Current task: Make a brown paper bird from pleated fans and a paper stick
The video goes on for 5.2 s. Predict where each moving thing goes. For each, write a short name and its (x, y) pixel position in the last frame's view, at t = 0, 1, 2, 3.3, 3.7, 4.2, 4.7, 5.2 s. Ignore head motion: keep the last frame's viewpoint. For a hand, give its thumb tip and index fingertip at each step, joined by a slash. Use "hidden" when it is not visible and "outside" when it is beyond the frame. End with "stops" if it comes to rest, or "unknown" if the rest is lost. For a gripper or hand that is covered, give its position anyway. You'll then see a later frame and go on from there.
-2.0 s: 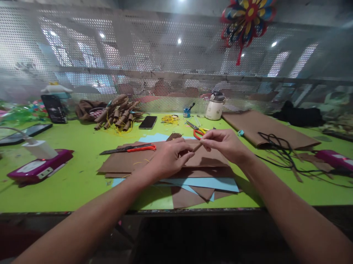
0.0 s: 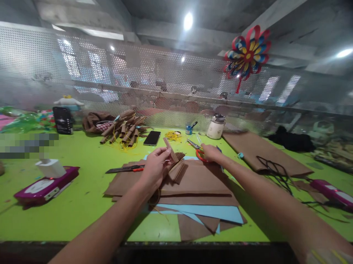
pleated brown paper fan: (171, 150) (175, 152) (175, 150) (178, 153) (164, 145) (174, 145) stops
scissors with red and yellow handles: (199, 150) (223, 131) (216, 163) (214, 164) (221, 162) (206, 171) stops
left hand: (175, 150)/(172, 152) (179, 153)/(176, 154) (177, 151)/(176, 150) (178, 154)/(176, 153) (165, 144)/(163, 145) (174, 148)/(173, 146) (176, 148)/(175, 145) (177, 149)/(176, 146)
right hand: (201, 155)/(202, 150) (223, 144)/(222, 131) (209, 170)/(207, 159) (211, 172)/(213, 161) (220, 168)/(219, 161) (203, 183)/(202, 166) stops

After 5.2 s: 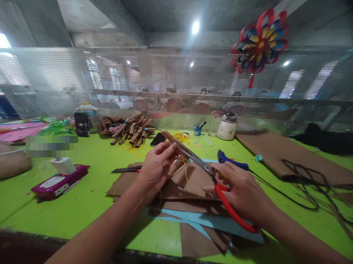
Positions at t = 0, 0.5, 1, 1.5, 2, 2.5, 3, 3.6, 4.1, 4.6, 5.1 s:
pleated brown paper fan: (175, 144) (176, 143) (180, 147) (181, 148) (181, 149) (185, 153) (186, 153) (189, 155) (186, 154) (184, 153) (202, 175)
scissors with red and yellow handles: (213, 175) (215, 175) (214, 176) (214, 177) (213, 178) (213, 178) (212, 178) (213, 178) (221, 161) (224, 179) (229, 185)
left hand: (178, 147)/(177, 143) (178, 146)/(178, 144) (181, 150)/(179, 149) (183, 152)/(181, 151) (183, 151)/(182, 149) (188, 156)/(187, 153) (189, 155)/(187, 153) (192, 159)/(191, 157) (187, 155)/(186, 155) (187, 154)/(184, 155) (205, 177)/(203, 176)
right hand: (210, 187)/(207, 169) (210, 189)/(209, 171) (207, 190)/(204, 170) (207, 190)/(204, 171) (205, 191)/(206, 178) (206, 188)/(204, 174) (205, 189)/(204, 176) (206, 187)/(204, 173) (219, 165)/(221, 160) (225, 182)/(228, 179) (211, 170)/(208, 173)

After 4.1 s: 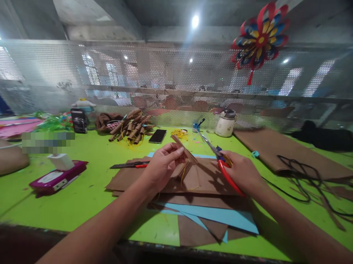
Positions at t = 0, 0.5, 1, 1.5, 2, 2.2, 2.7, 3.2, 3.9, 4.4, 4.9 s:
pleated brown paper fan: (183, 149) (182, 148) (199, 170) (210, 167) (176, 128) (175, 131) (177, 133) (182, 134) (183, 129) (179, 130) (192, 141)
scissors with red and yellow handles: (218, 157) (221, 174) (227, 182) stops
left hand: (185, 150)/(184, 150) (184, 149)/(182, 151) (202, 172)/(200, 171) (208, 176)/(203, 180) (181, 145)/(178, 144) (180, 144)/(177, 145) (181, 147)/(178, 148) (184, 149)/(180, 149) (177, 149)/(176, 149) (177, 145)/(174, 147) (186, 155)/(183, 157)
right hand: (216, 161)/(218, 156) (222, 177)/(225, 174) (208, 165)/(205, 168) (218, 156)/(218, 160) (207, 169)/(207, 172) (201, 176)/(207, 179) (216, 177)/(219, 181) outside (212, 143)/(209, 146) (224, 146)/(220, 148) (239, 138)/(234, 144)

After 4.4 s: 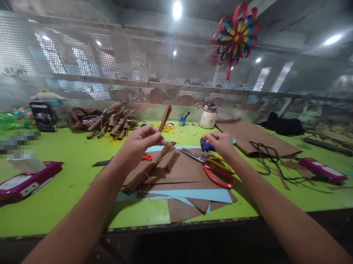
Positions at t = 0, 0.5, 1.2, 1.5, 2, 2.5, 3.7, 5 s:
pleated brown paper fan: (164, 122) (177, 132) (188, 145) (192, 148) (188, 154) (187, 153) (191, 175) (193, 176)
brown paper stick with fan tail and yellow string: (151, 166) (151, 166) (151, 166) (151, 166) (151, 166) (151, 166) (157, 158) (158, 143)
left hand: (162, 136)/(160, 138) (172, 145)/(169, 148) (180, 155)/(180, 157) (187, 159)/(187, 165) (186, 158)/(187, 166) (186, 161)/(183, 164) (160, 157)/(152, 161) (159, 147)/(154, 144)
right hand: (206, 136)/(203, 138) (218, 128)/(215, 134) (195, 144)/(189, 142) (194, 145)/(190, 149) (190, 150)/(188, 153) (191, 149)/(188, 153) (187, 165)/(180, 157) (186, 165)/(178, 159)

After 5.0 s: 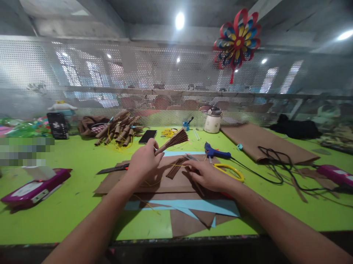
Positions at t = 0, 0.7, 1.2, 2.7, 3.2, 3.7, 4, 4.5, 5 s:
pleated brown paper fan: (197, 185) (200, 178) (198, 180) (190, 165) (190, 160) (189, 162) (188, 159) stops
brown paper stick with fan tail and yellow string: (161, 150) (157, 149) (158, 156) (165, 161) stops
left hand: (162, 153)/(157, 150) (161, 151)/(158, 151) (164, 154)/(160, 153) (190, 172)/(189, 177) (185, 169)/(186, 173) (183, 166)/(184, 171) (180, 162)/(181, 166) (180, 158)/(180, 162) (179, 162)/(180, 165)
right hand: (189, 173)/(182, 166) (196, 166)/(187, 158) (195, 169)/(186, 162) (191, 160)/(194, 155) (194, 160)/(195, 154) (194, 160)/(196, 155) (195, 159)/(197, 156) (194, 161)/(195, 159) (193, 161)/(189, 157)

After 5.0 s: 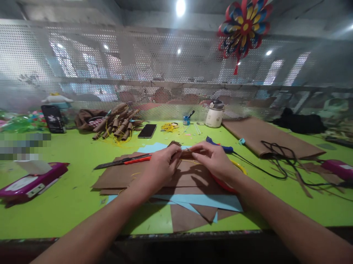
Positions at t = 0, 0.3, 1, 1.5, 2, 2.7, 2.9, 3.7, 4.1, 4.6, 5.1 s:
pleated brown paper fan: (187, 155) (186, 155) (185, 156) (184, 154) (186, 152) (193, 153) (191, 152) (189, 151) (188, 159) (191, 158) (190, 162)
left hand: (180, 156)/(180, 159) (182, 158)/(183, 162) (179, 160)/(183, 158) (178, 157)/(180, 154) (182, 155)/(182, 152) (186, 151)/(185, 159) (183, 149)/(183, 155) (181, 148)/(183, 149) (185, 151)/(185, 155) (183, 151)/(182, 158) (185, 152)/(185, 159)
right hand: (194, 156)/(190, 151) (192, 157)/(189, 157) (193, 157)/(192, 158) (194, 157)/(193, 157) (192, 161)/(189, 161) (191, 161)/(185, 157) (190, 162)/(185, 157) (189, 162)/(188, 161) (195, 152)/(191, 151) (199, 149)/(200, 152) (195, 152)/(197, 153)

